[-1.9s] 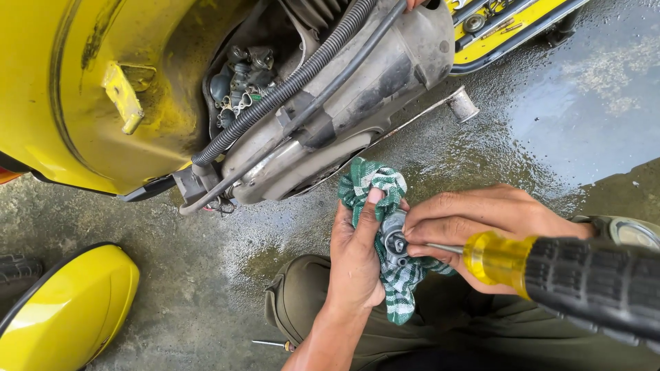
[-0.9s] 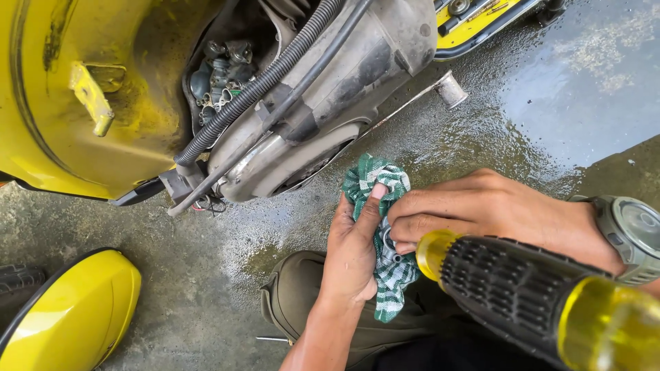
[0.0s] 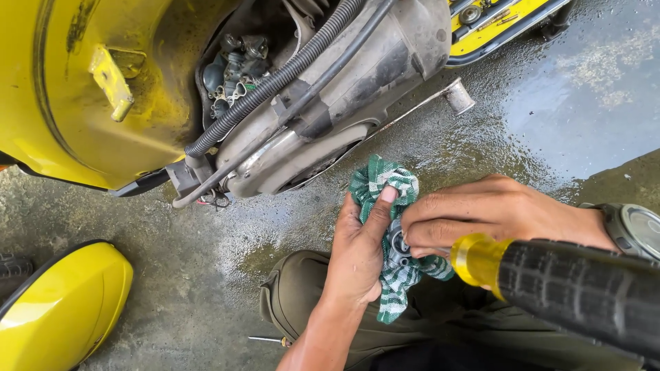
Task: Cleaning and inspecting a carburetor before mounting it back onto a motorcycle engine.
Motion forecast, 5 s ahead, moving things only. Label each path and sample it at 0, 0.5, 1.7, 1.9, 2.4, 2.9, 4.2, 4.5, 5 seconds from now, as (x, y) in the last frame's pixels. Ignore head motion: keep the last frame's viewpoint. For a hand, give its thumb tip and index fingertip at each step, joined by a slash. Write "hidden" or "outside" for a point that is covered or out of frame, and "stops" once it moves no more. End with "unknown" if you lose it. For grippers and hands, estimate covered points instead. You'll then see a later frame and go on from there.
large yellow and black screwdriver: (521, 272) (512, 272) (544, 286) (547, 294) (538, 274) (530, 281) (535, 291) (545, 283) (535, 278)
left hand: (388, 191)/(382, 174) (387, 193)/(372, 181) (384, 192)/(388, 174) (380, 191)/(386, 177) (381, 193)/(386, 166) (394, 193)/(399, 173) (383, 191)/(387, 164) (387, 193)/(391, 164) (395, 194)/(401, 170)
right hand: (447, 272)/(408, 243) (450, 275)/(407, 243) (436, 262)/(410, 252) (450, 275)/(408, 257) (417, 266)/(404, 246) (434, 259)/(407, 250) (423, 272)/(402, 253) (417, 266)/(411, 249) (435, 268)/(411, 245)

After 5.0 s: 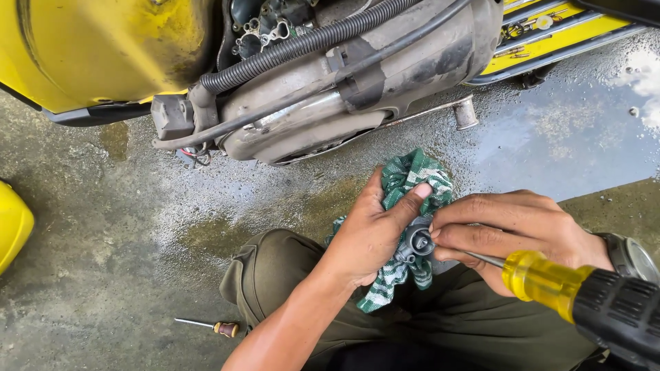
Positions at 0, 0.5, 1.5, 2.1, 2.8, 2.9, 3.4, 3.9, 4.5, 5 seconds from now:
large yellow and black screwdriver: (559, 286) (563, 265) (555, 262) (564, 270) (560, 265) (555, 274) (552, 272) (572, 251) (591, 268) (541, 269)
right hand: (450, 266)/(434, 239) (443, 249)/(437, 240) (437, 244)/(438, 241) (442, 249)/(437, 244) (437, 249)/(435, 241) (439, 253)/(434, 238) (440, 251)/(431, 238) (445, 244)/(438, 240) (454, 253)/(445, 243) (433, 243)/(434, 239)

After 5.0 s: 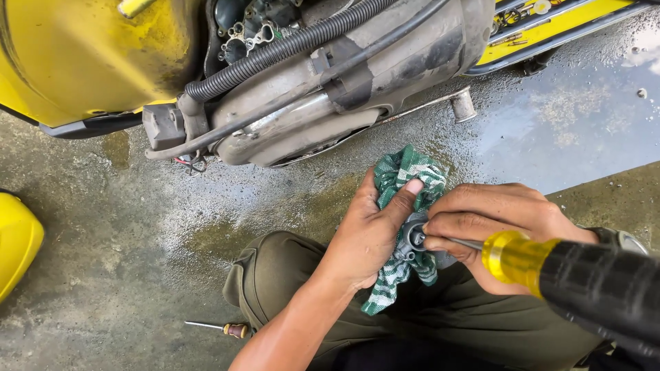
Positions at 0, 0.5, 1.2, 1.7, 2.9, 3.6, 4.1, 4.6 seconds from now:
large yellow and black screwdriver: (538, 267) (543, 263) (539, 254) (542, 262) (640, 190) (598, 203) (586, 210) (607, 201)
grey metal carburetor part: (416, 235) (414, 231) (413, 232) (411, 232) (420, 245) (413, 251) (407, 248) (405, 244)
left hand: (414, 181)/(413, 162) (413, 179)/(409, 161) (411, 181)/(410, 162) (411, 180)/(411, 161) (422, 190)/(420, 154) (417, 194)/(417, 162) (410, 190)/(423, 188) (405, 188)/(413, 181)
right hand: (428, 243)/(429, 239) (429, 242)/(429, 228) (427, 238)/(426, 229) (427, 239)/(427, 232) (519, 220)/(496, 206) (527, 221)/(500, 211) (509, 232)/(483, 219) (513, 227)/(486, 214)

